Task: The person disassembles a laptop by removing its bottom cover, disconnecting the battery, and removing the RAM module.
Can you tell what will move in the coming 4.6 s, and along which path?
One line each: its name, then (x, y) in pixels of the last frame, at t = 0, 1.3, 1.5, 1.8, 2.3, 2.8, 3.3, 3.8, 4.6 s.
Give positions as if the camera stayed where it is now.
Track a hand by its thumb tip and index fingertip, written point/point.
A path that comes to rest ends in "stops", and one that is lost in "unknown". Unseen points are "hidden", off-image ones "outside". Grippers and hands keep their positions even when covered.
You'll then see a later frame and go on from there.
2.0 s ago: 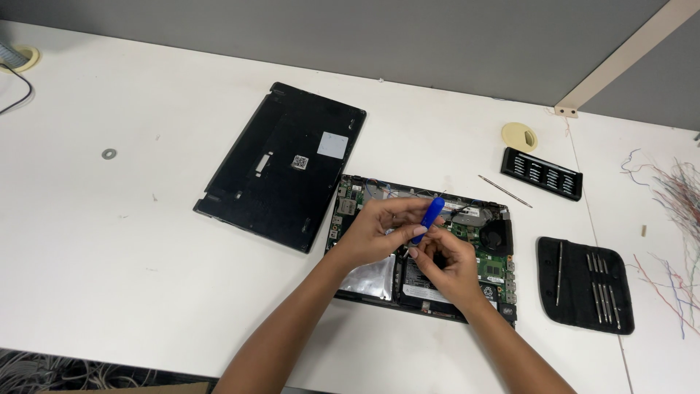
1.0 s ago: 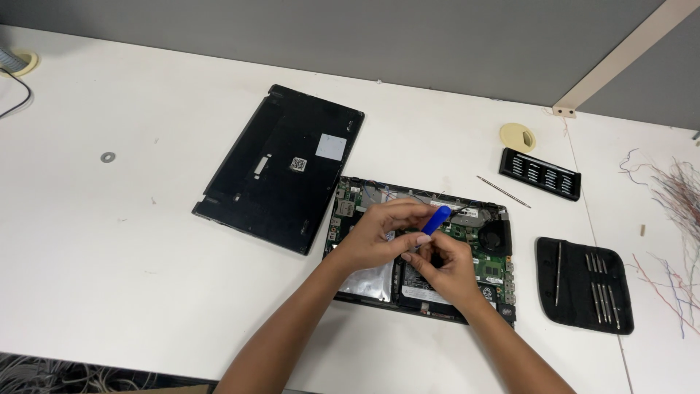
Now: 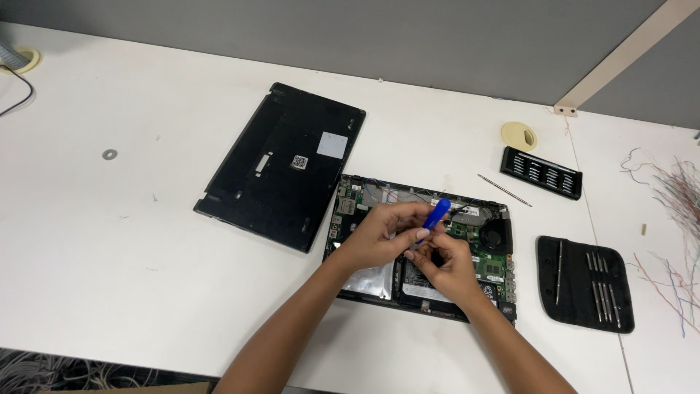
blue-handled screwdriver: (430, 223) (423, 215) (420, 213) (416, 211) (407, 201) (390, 185) (374, 175) (381, 178) (396, 194)
tiny black screw: hidden hidden hidden hidden hidden (406, 245) (443, 185) (412, 158) (417, 158)
left hand: (427, 235)/(442, 217) (425, 226)/(432, 204) (420, 222)/(429, 199) (417, 218)/(425, 196) (409, 208)/(416, 183) (394, 189)/(395, 163) (377, 176)/(376, 154) (385, 181)/(385, 161) (402, 203)/(399, 178)
right hand: (408, 255)/(414, 250) (415, 252)/(412, 236) (420, 250)/(415, 234) (411, 258)/(412, 228) (404, 255)/(410, 227) (411, 247)/(415, 221) (447, 187)/(452, 168) (419, 160)/(416, 141) (444, 189)/(441, 172)

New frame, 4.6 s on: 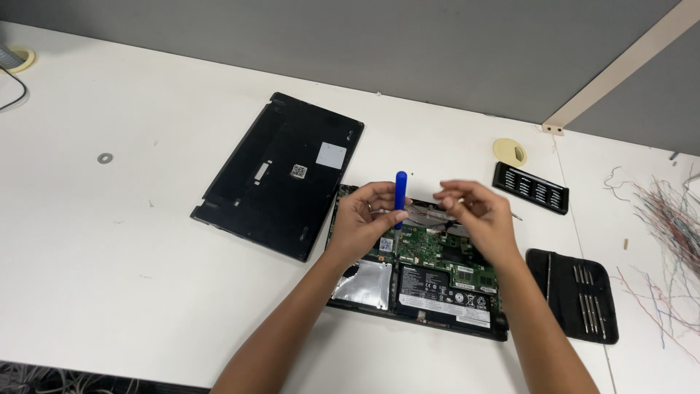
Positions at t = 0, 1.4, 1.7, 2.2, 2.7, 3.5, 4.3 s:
blue-handled screwdriver: (399, 206) (424, 255) (424, 256) (423, 260) (424, 267) (433, 268) (435, 265)
opened laptop with exposed motherboard: (416, 260) (416, 260) (416, 260) (416, 260) (426, 257) (431, 252) (431, 251)
left hand: (405, 215)/(402, 190) (432, 259)/(445, 235) (431, 258)/(444, 237) (430, 261)/(445, 240) (426, 273)/(440, 254) (434, 275)/(449, 255) (441, 276)/(458, 253)
right hand: (445, 202)/(443, 185) (416, 285)/(409, 273) (414, 286)/(410, 277) (415, 290)/(411, 275) (428, 339)/(414, 263) (426, 302)/(431, 269) (425, 281)/(425, 278)

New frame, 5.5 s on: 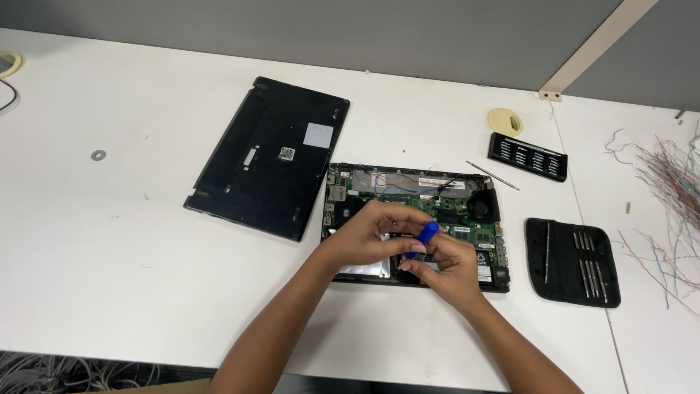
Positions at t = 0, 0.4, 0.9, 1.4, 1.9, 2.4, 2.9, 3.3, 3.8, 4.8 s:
left hand: (421, 251)/(433, 232) (419, 245)/(434, 222) (419, 239)/(434, 217) (416, 234)/(431, 211) (414, 236)/(432, 212) (417, 237)/(431, 212) (419, 240)/(433, 214) (419, 244)/(431, 214) (419, 241)/(432, 214) (419, 236)/(431, 209)

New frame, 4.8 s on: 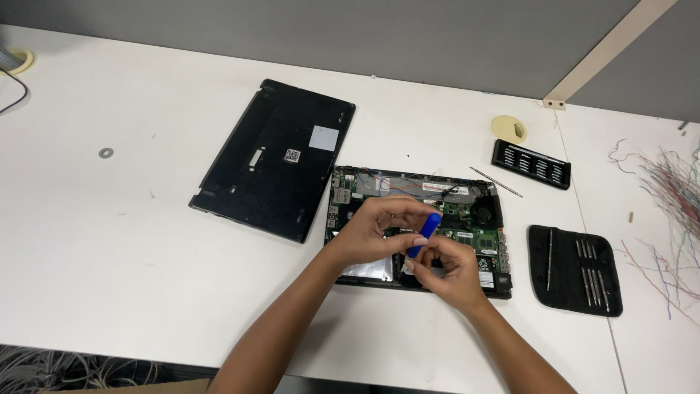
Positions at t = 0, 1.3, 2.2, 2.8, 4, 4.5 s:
blue-handled screwdriver: (422, 238) (423, 238) (418, 243) (416, 233) (403, 211) (399, 208)
left hand: (424, 241)/(436, 214) (421, 238)/(437, 212) (423, 253)/(432, 228) (419, 236)/(432, 213) (407, 213)/(417, 190) (403, 209)/(412, 185)
right hand: (409, 265)/(411, 251) (409, 265)/(412, 254) (402, 269)/(407, 259) (410, 264)/(411, 248) (411, 277)/(407, 274) (409, 274)/(409, 273)

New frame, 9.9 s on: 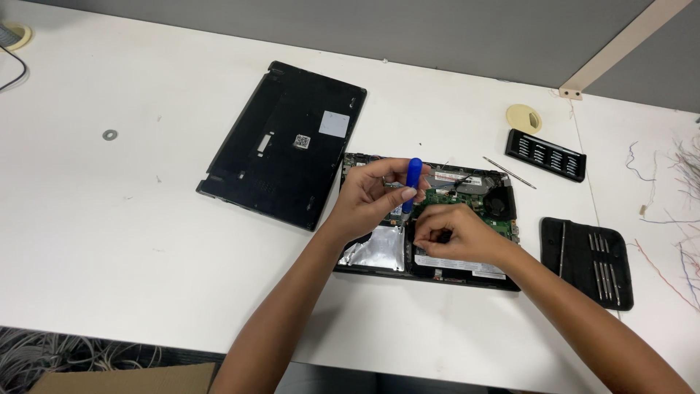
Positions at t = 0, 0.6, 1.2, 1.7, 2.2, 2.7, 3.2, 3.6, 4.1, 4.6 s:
blue-handled screwdriver: (410, 190) (409, 190) (409, 189) (408, 189) (409, 189) (409, 189) (406, 188) (405, 188) (409, 188) (419, 209)
left hand: (414, 193)/(424, 172) (413, 192)/(422, 169) (412, 191)/(422, 167) (412, 191)/(421, 167) (413, 192)/(423, 167) (414, 192)/(424, 167) (413, 188)/(422, 165) (411, 188)/(419, 163) (414, 189)/(425, 166) (429, 211)/(429, 189)
right hand: (423, 248)/(420, 245) (421, 264)/(417, 255) (416, 252)/(416, 252) (414, 258)/(417, 253) (422, 259)/(425, 255) (417, 259)/(419, 257) (419, 252)/(419, 254) (414, 256)/(413, 254) (425, 253)/(428, 248) (433, 231)/(427, 227)

